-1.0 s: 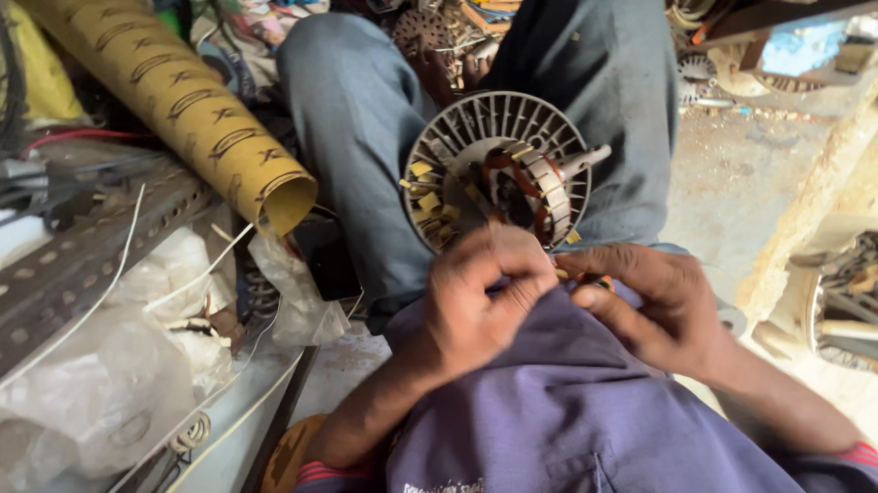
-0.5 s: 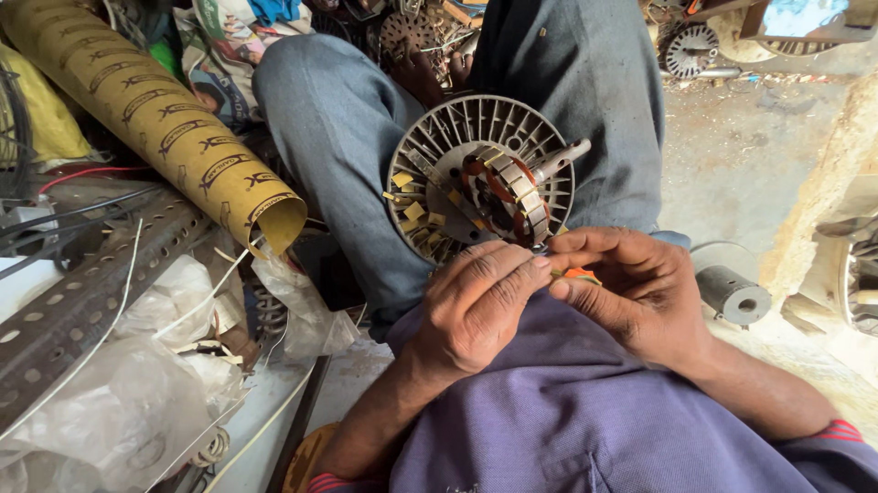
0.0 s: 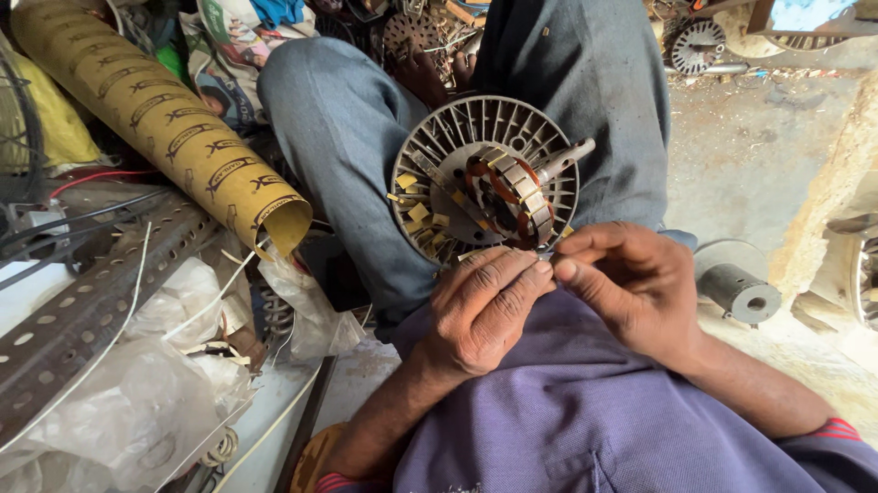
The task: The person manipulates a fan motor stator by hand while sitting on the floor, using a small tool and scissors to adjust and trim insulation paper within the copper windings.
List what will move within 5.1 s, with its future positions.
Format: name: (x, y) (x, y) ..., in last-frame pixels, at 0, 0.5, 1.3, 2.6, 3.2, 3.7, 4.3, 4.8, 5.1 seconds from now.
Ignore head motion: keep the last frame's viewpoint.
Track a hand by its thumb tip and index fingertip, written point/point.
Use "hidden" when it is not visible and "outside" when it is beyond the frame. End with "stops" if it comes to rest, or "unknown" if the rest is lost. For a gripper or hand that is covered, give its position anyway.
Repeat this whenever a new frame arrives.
fan motor stator with copper windings and shaft: (512, 196) (512, 196) (519, 186) (517, 183) (517, 183) (517, 183) (517, 183) (529, 188) (525, 181)
small orange-handled tool: hidden hidden (588, 214) (604, 242) hidden hidden (573, 258) (594, 220) (591, 215)
small yellow insulation paper piece: (551, 264) (548, 255) hidden (558, 234) (559, 234) (560, 233) (545, 213) (532, 196) (532, 193)
left hand: (553, 281)/(545, 264) (546, 265)/(536, 256) (526, 201)/(528, 186) (552, 242)/(550, 217) (569, 228)/(568, 205) (553, 238)/(552, 220) (546, 247)/(556, 228) (524, 220)/(530, 199) (527, 219)/(533, 197)
right hand: (571, 272)/(569, 250) (561, 273)/(562, 257) (543, 240)/(559, 181) (563, 244)/(564, 226) (578, 241)/(563, 236) (569, 248)/(573, 231) (569, 244)/(572, 237) (567, 230)/(578, 188) (549, 237)/(562, 182)

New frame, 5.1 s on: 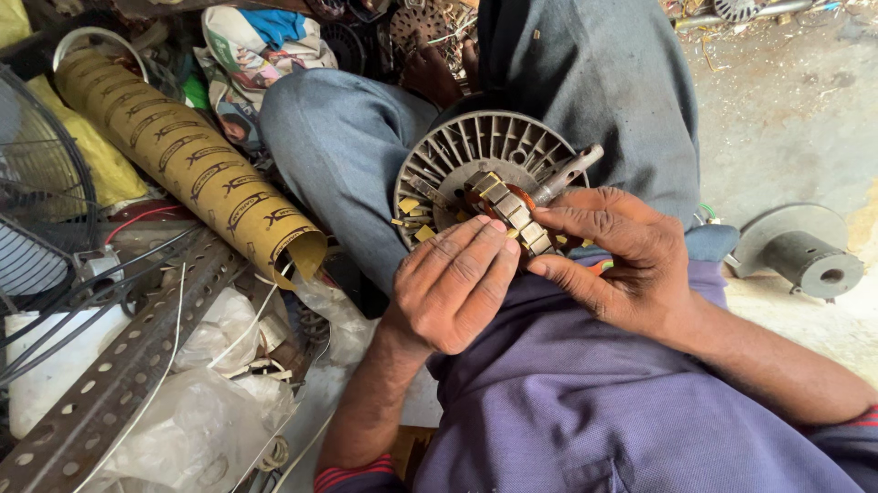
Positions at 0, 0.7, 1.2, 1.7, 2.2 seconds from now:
fan motor stator with copper windings and shaft: (510, 212) (512, 213) (509, 213) (518, 216) (544, 228)
small orange-handled tool: (582, 244) (584, 247) (584, 246) (589, 303) (563, 296)
left hand: (510, 259)/(512, 238) (513, 273)/(517, 246) (507, 268)/(511, 247) (509, 278)/(515, 248) (536, 250)/(515, 245)

